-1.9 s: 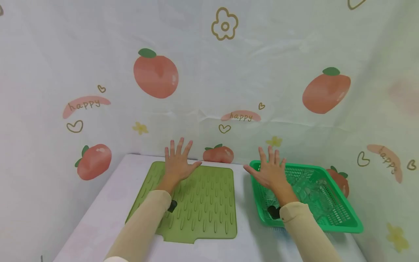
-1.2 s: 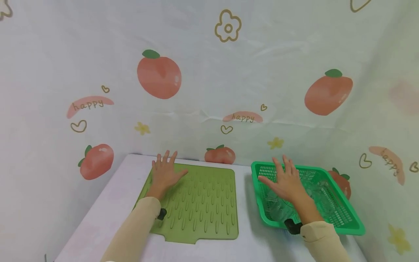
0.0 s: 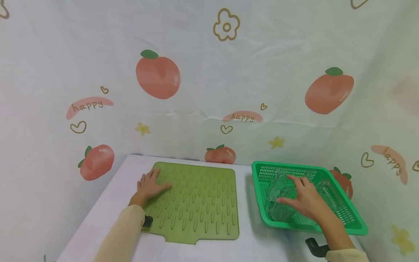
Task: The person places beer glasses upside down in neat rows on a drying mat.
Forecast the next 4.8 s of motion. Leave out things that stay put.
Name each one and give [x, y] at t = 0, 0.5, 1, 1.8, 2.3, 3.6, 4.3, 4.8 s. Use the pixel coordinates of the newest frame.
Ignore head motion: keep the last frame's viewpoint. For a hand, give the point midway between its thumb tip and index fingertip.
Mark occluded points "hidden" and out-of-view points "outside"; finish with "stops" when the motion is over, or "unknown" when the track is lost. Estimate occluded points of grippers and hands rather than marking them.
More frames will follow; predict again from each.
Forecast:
clear glass beer mug: [285, 206] [285, 206] [285, 205] [286, 202] [285, 192] [249, 171] [225, 170] [213, 169]
right hand: [282, 190] [281, 195] [279, 199] [282, 198] [285, 187] [262, 171] [237, 170] [223, 169]

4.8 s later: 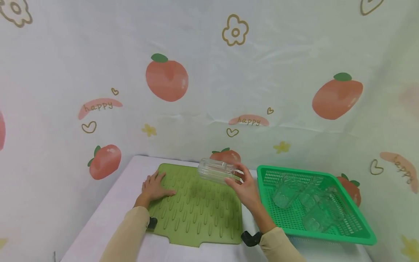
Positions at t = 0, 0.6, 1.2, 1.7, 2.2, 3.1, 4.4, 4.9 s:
clear glass beer mug: [219, 172] [204, 173] [194, 173] [189, 174] [184, 174] [179, 176] [175, 178] [178, 176]
left hand: [168, 183] [167, 184] [167, 184] [166, 183] [165, 174] [166, 179] [170, 176] [166, 175]
right hand: [229, 172] [213, 172] [202, 172] [197, 172] [192, 172] [190, 174] [173, 183] [179, 178]

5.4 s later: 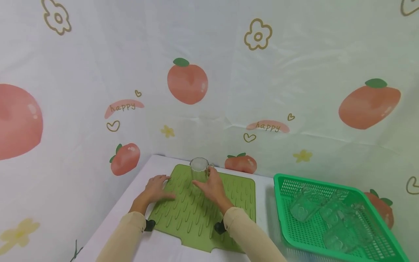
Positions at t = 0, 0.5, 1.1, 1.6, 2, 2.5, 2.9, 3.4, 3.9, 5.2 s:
clear glass beer mug: [200, 173] [195, 169] [188, 169] stops
right hand: [197, 176] [191, 170] [187, 170] [185, 169] [185, 169] [189, 171] [196, 174] [204, 175] [221, 173] [292, 175]

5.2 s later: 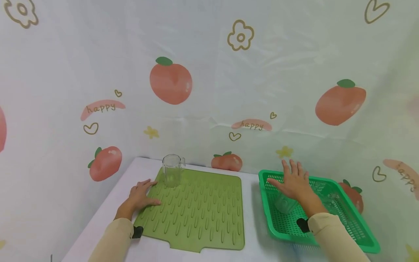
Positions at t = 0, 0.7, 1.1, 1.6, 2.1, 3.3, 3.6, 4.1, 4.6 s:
clear glass beer mug: [287, 201] [287, 201] [287, 199] [287, 197] [287, 191] [259, 174] [249, 176] [232, 181] [222, 183]
left hand: [156, 195] [156, 195] [156, 195] [156, 194] [156, 194] [155, 194] [155, 194] [155, 189] [153, 177]
right hand: [275, 171] [283, 182] [285, 187] [282, 190] [284, 184] [264, 171] [254, 173] [238, 179] [228, 182]

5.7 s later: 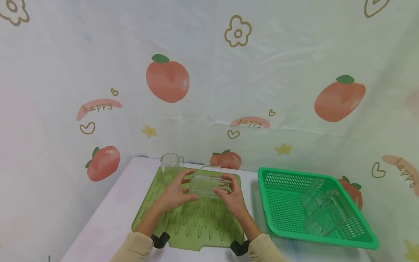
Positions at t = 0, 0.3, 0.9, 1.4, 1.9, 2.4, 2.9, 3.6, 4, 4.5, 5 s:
clear glass beer mug: [210, 184] [209, 185] [204, 182] [201, 182] [204, 182] [215, 175] stops
left hand: [195, 185] [195, 186] [193, 182] [196, 184] [187, 175] [160, 169] [158, 180] [159, 189] [159, 190] unknown
right hand: [216, 183] [215, 183] [209, 187] [201, 189] [204, 185] [213, 177] [213, 174] [213, 176] [213, 177] [217, 176] [223, 174]

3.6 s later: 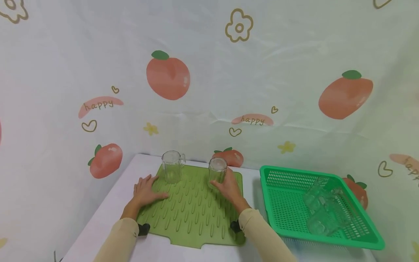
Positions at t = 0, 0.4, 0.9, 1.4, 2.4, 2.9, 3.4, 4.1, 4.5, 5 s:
clear glass beer mug: [317, 195] [317, 195] [317, 195] [317, 195] [317, 195] [317, 195] [317, 195] [315, 195] [315, 189] [311, 181]
right hand: [214, 174] [214, 175] [219, 174] [224, 173] [275, 164] [302, 170] [316, 177] [316, 182] [315, 177] [311, 171]

